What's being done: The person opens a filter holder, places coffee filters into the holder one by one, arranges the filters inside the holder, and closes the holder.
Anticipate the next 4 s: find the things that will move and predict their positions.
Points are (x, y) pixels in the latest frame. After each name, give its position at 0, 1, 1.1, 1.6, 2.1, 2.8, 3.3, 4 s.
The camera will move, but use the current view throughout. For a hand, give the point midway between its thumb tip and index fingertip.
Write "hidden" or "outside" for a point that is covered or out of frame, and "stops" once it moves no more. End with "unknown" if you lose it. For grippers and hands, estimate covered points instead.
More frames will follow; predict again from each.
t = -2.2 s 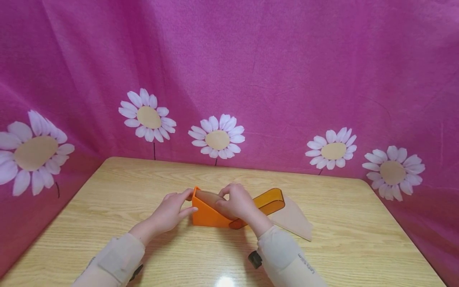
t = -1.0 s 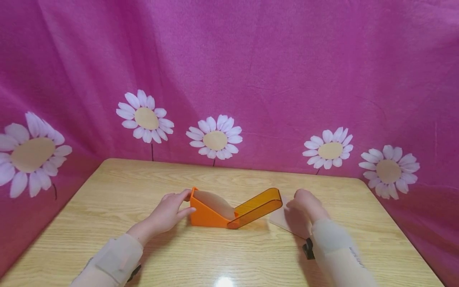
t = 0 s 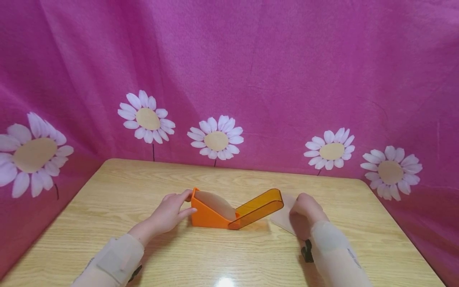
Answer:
brown paper coffee filter: (285, 215) (297, 205) (297, 205) (300, 196) (298, 187) (285, 170) (260, 170) (238, 182)
right hand: (294, 207) (302, 194) (304, 193) (306, 187) (304, 177) (294, 162) (270, 161) (245, 172)

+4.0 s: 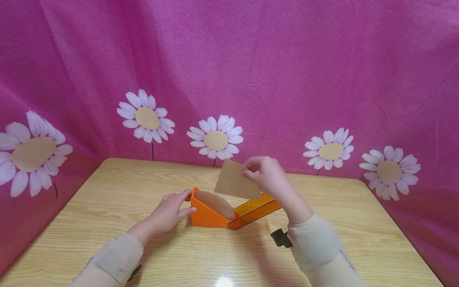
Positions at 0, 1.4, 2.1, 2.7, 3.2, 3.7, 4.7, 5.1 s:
brown paper coffee filter: (237, 181) (219, 202) (211, 201) (215, 203) stops
right hand: (244, 172) (222, 193) (218, 198) (236, 180) (268, 196) (268, 198) (244, 187) (237, 190)

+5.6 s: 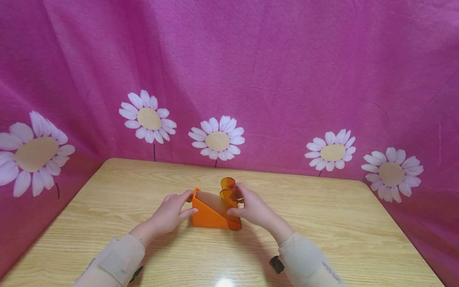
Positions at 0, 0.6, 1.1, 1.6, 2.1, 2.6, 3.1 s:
orange filter holder with hinged lid: (212, 214) (212, 214) (211, 213) (211, 213) (212, 212) (223, 205) (237, 196)
left hand: (203, 200) (204, 200) (204, 200) (204, 200) (204, 199) (216, 193) (231, 185)
right hand: (231, 199) (223, 200) (221, 201) (219, 202) (219, 202) (231, 196) (245, 187)

